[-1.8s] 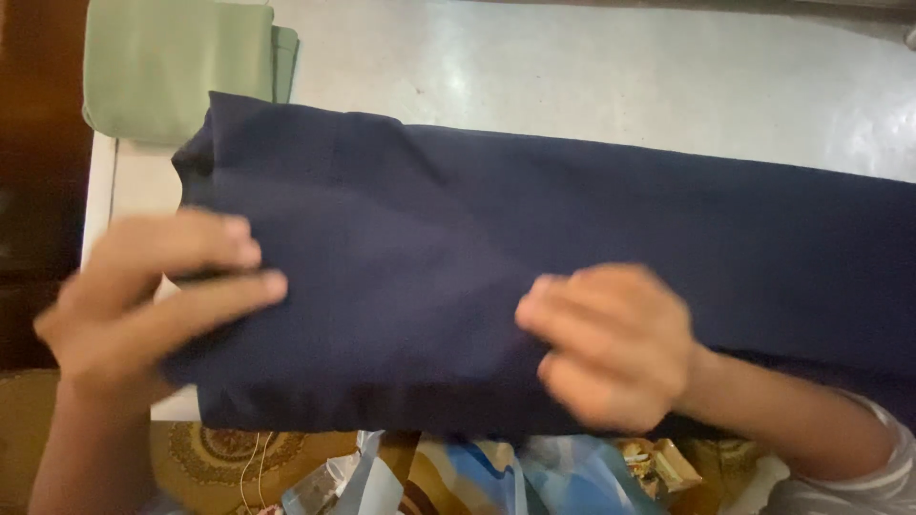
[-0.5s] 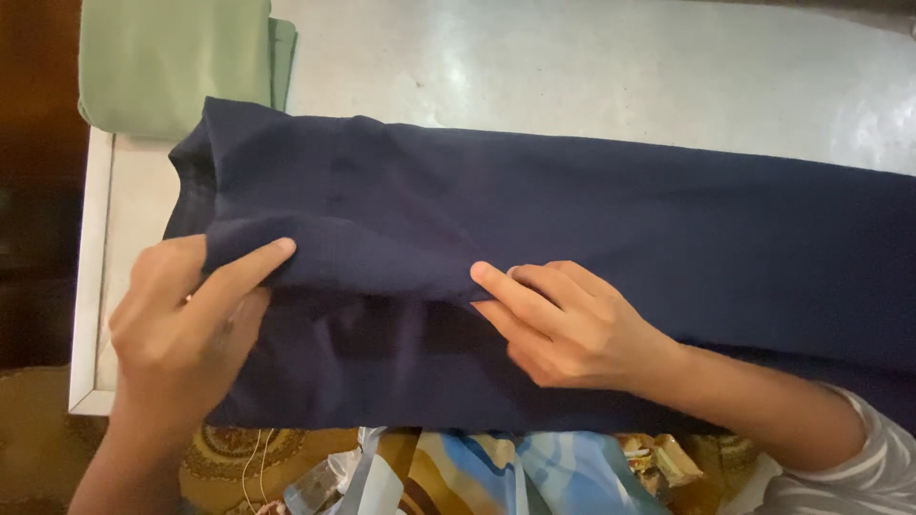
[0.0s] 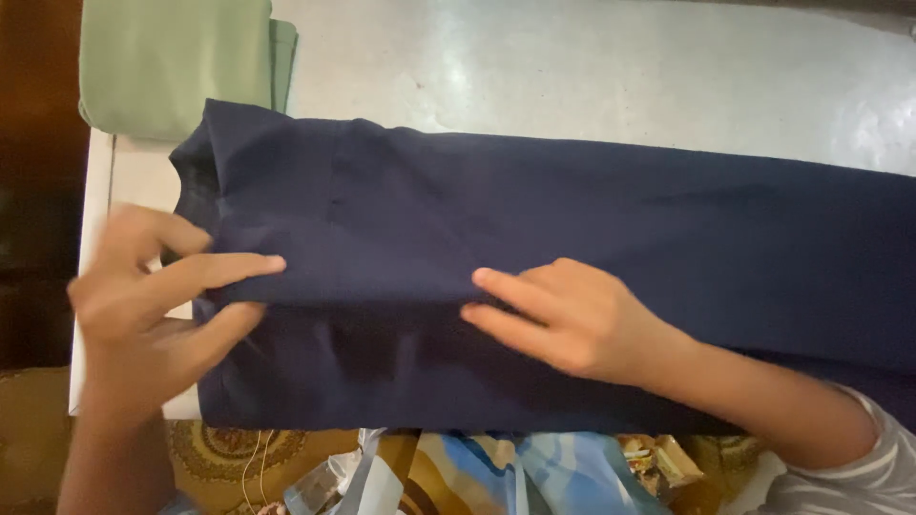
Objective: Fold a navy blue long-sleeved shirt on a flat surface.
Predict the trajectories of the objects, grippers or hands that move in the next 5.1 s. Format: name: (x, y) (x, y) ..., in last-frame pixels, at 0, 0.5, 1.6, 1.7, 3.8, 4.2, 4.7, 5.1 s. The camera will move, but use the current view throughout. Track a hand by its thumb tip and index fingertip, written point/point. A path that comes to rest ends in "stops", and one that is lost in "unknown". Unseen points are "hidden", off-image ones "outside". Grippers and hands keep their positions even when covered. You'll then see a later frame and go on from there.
navy blue long-sleeved shirt: (515, 272) (517, 289) (511, 283) (510, 282) (530, 284) (510, 282) stops
left hand: (239, 293)/(246, 253) (290, 141)/(303, 178) (325, 341)/(354, 250) (325, 333)/(351, 265) (202, 156)/(176, 135) (468, 283)/(476, 208) (318, 234)/(280, 147) (457, 301)/(450, 200)
right hand: (510, 316)/(475, 303) (526, 235)/(592, 115) (605, 38)/(622, 41) (610, 34)/(619, 30) (847, 189)/(860, 168) (511, 279)/(518, 195) (501, 300)/(515, 193) (512, 346)/(516, 240)

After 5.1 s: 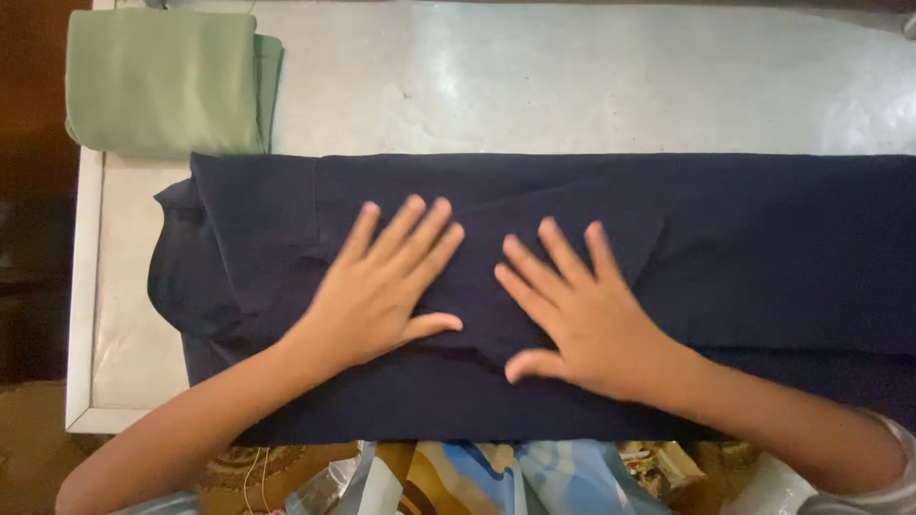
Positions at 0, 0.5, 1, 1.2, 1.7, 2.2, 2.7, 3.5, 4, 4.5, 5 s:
navy blue long-sleeved shirt: (501, 298) (509, 299) (500, 296) (492, 285) (492, 295) (485, 292) (481, 290) (493, 296) (488, 291) (485, 294) (493, 291)
left hand: (452, 318)/(443, 219) (460, 334)/(462, 236) (435, 302)/(442, 237) (353, 199)/(365, 203) (330, 224)/(315, 235) (305, 237)/(311, 218) (226, 402)/(219, 392) (316, 305)/(289, 218) (333, 350)/(339, 312) (317, 430)/(349, 364) (342, 314)/(310, 209)
right hand: (508, 363)/(510, 257) (607, 363)/(584, 321) (632, 207)/(611, 166) (569, 47)/(585, 37) (492, 199)/(520, 207) (497, 240)/(539, 135) (528, 393)/(525, 355) (507, 343)/(481, 264) (504, 294)/(542, 164) (546, 370)/(528, 337) (514, 306)/(510, 190)

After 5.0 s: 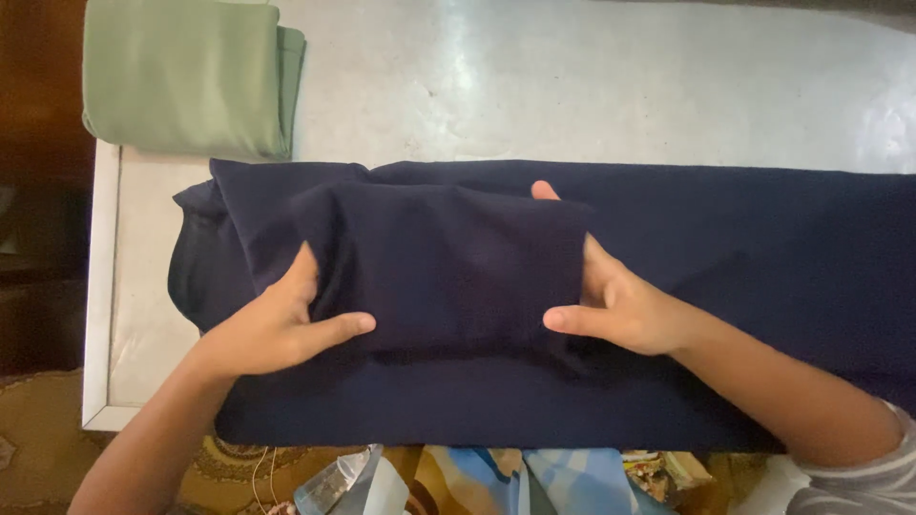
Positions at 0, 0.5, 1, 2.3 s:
left hand: (367, 322)/(335, 213) (317, 257)/(279, 189) (380, 273)/(344, 184) (378, 255)/(367, 194)
right hand: (545, 320)/(541, 199) (550, 303)/(593, 176) (475, 347)/(456, 263) (489, 337)/(474, 236)

